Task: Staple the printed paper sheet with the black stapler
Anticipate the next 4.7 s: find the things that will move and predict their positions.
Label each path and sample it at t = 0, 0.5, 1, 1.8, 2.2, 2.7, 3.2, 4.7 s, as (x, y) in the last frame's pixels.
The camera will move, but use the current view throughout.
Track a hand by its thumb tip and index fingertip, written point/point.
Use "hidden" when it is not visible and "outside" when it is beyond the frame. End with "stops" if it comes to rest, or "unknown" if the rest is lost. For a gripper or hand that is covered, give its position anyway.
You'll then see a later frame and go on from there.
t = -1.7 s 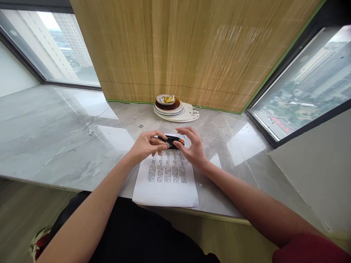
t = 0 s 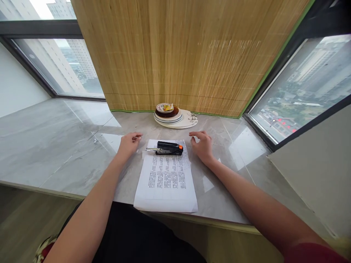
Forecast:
left hand: (141, 138)/(143, 136) (154, 144)/(154, 142) (156, 151)/(156, 147) (156, 150)/(156, 147) (155, 150)/(157, 149) (151, 151)/(152, 150) (154, 152)/(154, 153) (155, 147)/(156, 145)
right hand: (193, 138)/(187, 136) (173, 150)/(171, 144) stops

